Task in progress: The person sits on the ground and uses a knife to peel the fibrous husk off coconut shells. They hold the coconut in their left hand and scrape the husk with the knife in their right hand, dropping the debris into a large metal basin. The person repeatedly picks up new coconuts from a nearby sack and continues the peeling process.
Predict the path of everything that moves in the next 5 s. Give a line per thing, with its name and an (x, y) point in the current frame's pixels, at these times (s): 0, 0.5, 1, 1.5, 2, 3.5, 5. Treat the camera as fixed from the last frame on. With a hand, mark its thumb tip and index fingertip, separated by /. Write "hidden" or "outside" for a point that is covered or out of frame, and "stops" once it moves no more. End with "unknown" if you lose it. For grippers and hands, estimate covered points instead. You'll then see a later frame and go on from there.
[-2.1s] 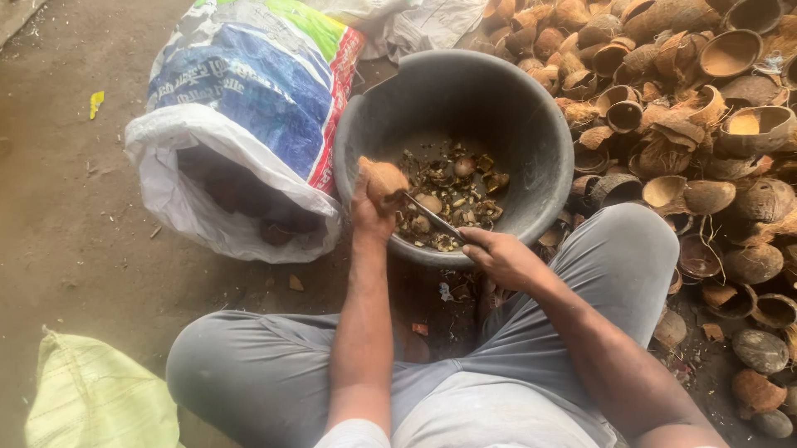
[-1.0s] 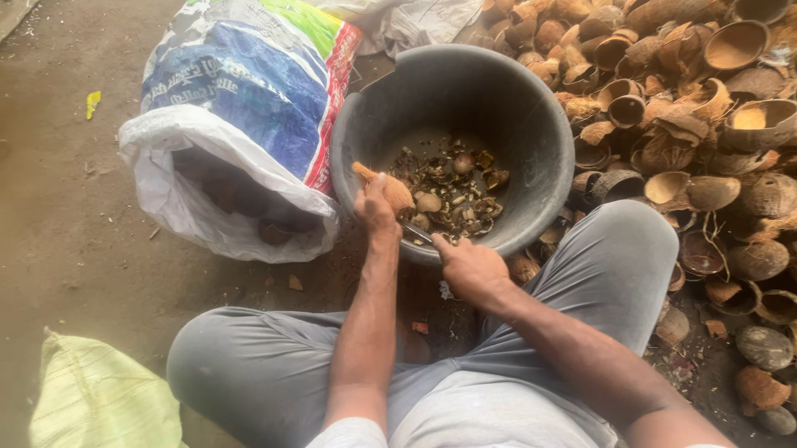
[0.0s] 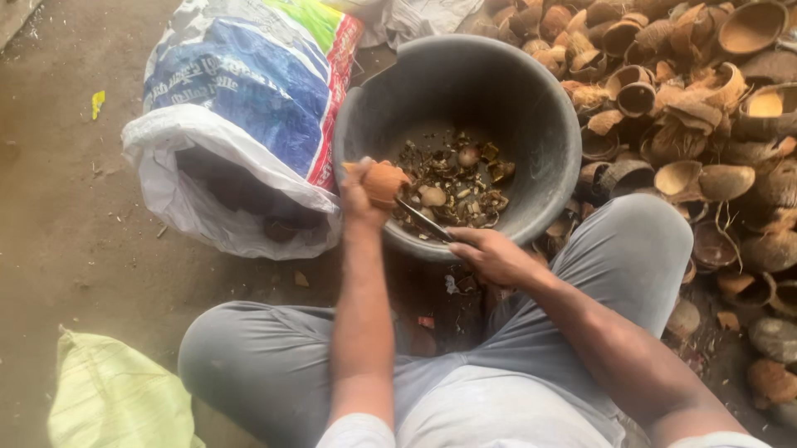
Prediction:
brown coconut shell with husk tuft: (384, 183) (389, 194) (409, 199) (383, 184) (400, 193) (396, 192) (391, 186)
left hand: (366, 164)/(379, 163) (374, 177)/(388, 166) (399, 181)/(398, 173) (359, 175)/(376, 162) (390, 177)/(398, 168) (387, 175)/(399, 170) (372, 168)/(358, 169)
right hand: (452, 248)/(446, 234) (456, 256)/(450, 239) (451, 253)/(446, 239) (465, 248)/(458, 232) (462, 257)/(454, 241) (481, 250)/(464, 225) (446, 246)/(435, 230)

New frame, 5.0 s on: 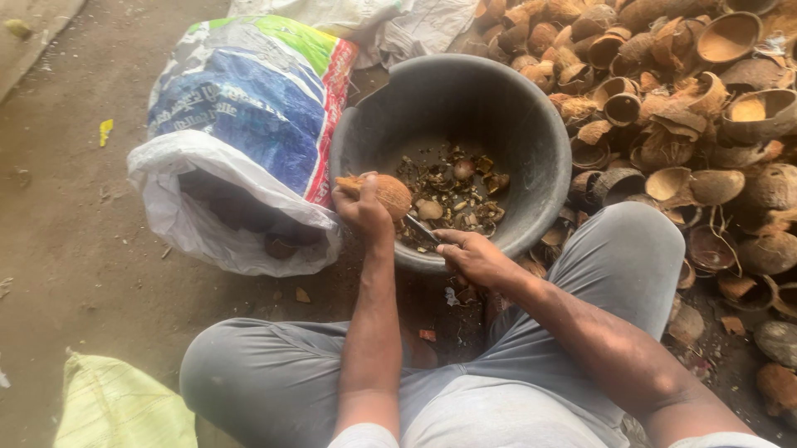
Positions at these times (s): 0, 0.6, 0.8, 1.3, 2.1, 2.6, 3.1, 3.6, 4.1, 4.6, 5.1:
brown coconut shell with husk tuft: (387, 194) (343, 190) (352, 199) (371, 205) (342, 189) (364, 197) (401, 194) (372, 181) (390, 169) (400, 184) (360, 184)
knife: (425, 230) (434, 215) (421, 223) (424, 245) (435, 220) (429, 220) (438, 219) (447, 202) (460, 201) (460, 150) (447, 143)
left hand: (367, 177)/(355, 179) (310, 183)/(316, 180) (317, 189)/(331, 186) (352, 186)/(354, 182) (310, 183)/(323, 172) (350, 189)/(339, 172) (397, 168)/(393, 170) (351, 165)/(371, 159) (399, 168)/(383, 156) (383, 166)/(395, 161) (332, 169)/(352, 162)
right hand: (443, 250)/(433, 235) (446, 255)/(443, 239) (447, 258)/(436, 240) (446, 266)/(437, 249) (446, 253)/(442, 235) (462, 247)/(454, 225) (473, 235)/(453, 214) (488, 227)/(477, 207) (479, 234)/(479, 210) (439, 203)/(451, 192) (438, 201)/(454, 187)

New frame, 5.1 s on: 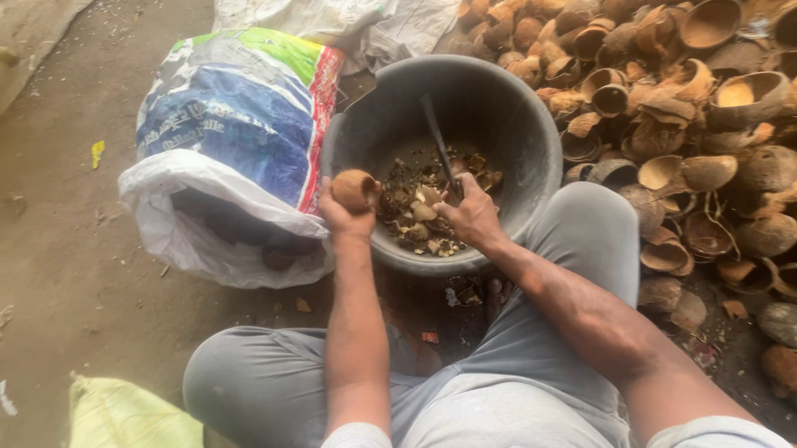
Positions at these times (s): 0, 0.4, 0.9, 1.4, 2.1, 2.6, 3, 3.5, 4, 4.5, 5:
brown coconut shell with husk tuft: (355, 190) (354, 190) (369, 189) (374, 189) (391, 192) (378, 184) (400, 189) (368, 185) (370, 189) (374, 192) (366, 190)
knife: (440, 146) (415, 211) (420, 221) (422, 221) (419, 228) (422, 223) (427, 225) (429, 217) (416, 219) (407, 217) (401, 220)
left hand: (326, 177)/(346, 169) (328, 176)/(348, 170) (356, 176)/(364, 167) (363, 177)/(370, 169) (370, 175)/(389, 171) (358, 174)/(375, 165) (383, 175)/(386, 173) (349, 174)/(353, 168) (345, 172)/(368, 168) (353, 176)/(376, 172) (342, 176)/(353, 168)
right hand: (433, 205)/(449, 189) (433, 231)/(430, 214) (465, 238)/(441, 217) (466, 243)/(443, 218) (447, 243)/(434, 229) (454, 242)/(442, 227) (454, 248)/(445, 225) (450, 237)/(443, 223) (449, 250)/(433, 223) (438, 239)/(420, 223) (413, 243)/(407, 219)

